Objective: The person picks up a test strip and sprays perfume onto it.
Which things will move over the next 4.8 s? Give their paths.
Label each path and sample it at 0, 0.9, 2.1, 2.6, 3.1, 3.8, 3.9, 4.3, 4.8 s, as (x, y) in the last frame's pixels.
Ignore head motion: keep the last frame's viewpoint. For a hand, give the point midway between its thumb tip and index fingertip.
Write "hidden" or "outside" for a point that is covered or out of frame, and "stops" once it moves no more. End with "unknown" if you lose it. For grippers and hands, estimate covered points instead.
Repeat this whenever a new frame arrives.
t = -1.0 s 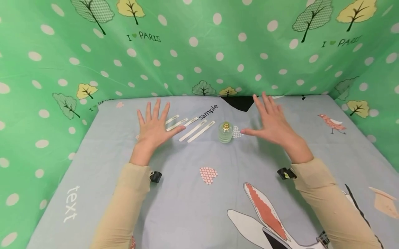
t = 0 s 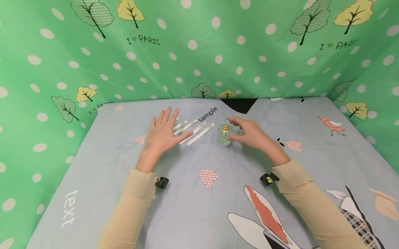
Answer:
left hand: (182, 120) (185, 131) (185, 142) stops

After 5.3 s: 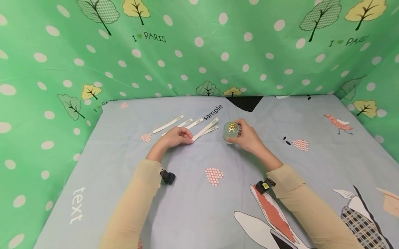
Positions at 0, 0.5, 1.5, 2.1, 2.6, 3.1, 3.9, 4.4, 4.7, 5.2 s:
glass perfume bottle with gold nozzle: (231, 131) (233, 127) (242, 121) (246, 123) (248, 126) (245, 127) (243, 128) (246, 128) (249, 128) (251, 128)
white paper test strip: (206, 129) (206, 129) (210, 137) (208, 124) (209, 118) (212, 120) (213, 122) (212, 122) (209, 120) (203, 118)
left hand: (189, 141) (190, 141) (191, 143) (188, 134) (187, 130) (189, 132) (191, 134) (190, 134) (187, 133) (181, 131)
right hand: (229, 131) (230, 126) (239, 117) (244, 120) (244, 122) (237, 124) (234, 124) (237, 124) (239, 125) (243, 125)

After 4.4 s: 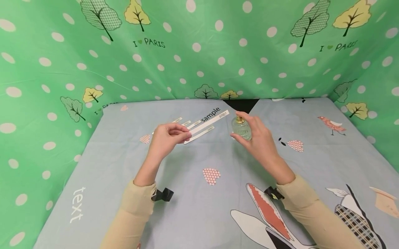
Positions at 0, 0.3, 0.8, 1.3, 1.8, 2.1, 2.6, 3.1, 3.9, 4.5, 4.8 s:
white paper test strip: (208, 122) (206, 120) (201, 119) (193, 118) (183, 117) (175, 116) (160, 114) (149, 115) (132, 122) (131, 133) (130, 136)
left hand: (187, 134) (185, 133) (179, 131) (171, 131) (162, 130) (155, 129) (142, 128) (131, 129) (116, 135) (110, 139) (108, 141)

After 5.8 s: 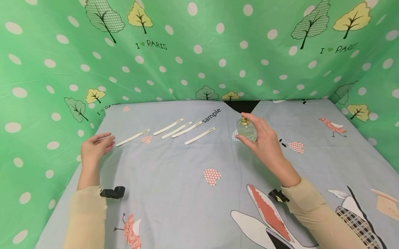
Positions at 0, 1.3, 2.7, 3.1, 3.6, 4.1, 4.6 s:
left hand: (107, 136) (130, 130) (157, 132) (164, 134) (171, 138) (178, 140) (182, 140)

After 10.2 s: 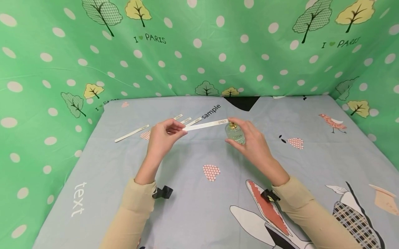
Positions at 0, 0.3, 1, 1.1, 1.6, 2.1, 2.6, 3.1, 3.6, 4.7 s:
white paper test strip: (206, 125) (206, 125) (202, 125) (201, 124) (195, 122) (185, 118) (170, 116) (152, 115) (140, 119) (131, 125)
left hand: (182, 130) (183, 130) (180, 130) (179, 129) (173, 127) (162, 125) (148, 124) (131, 124) (119, 127) (112, 132)

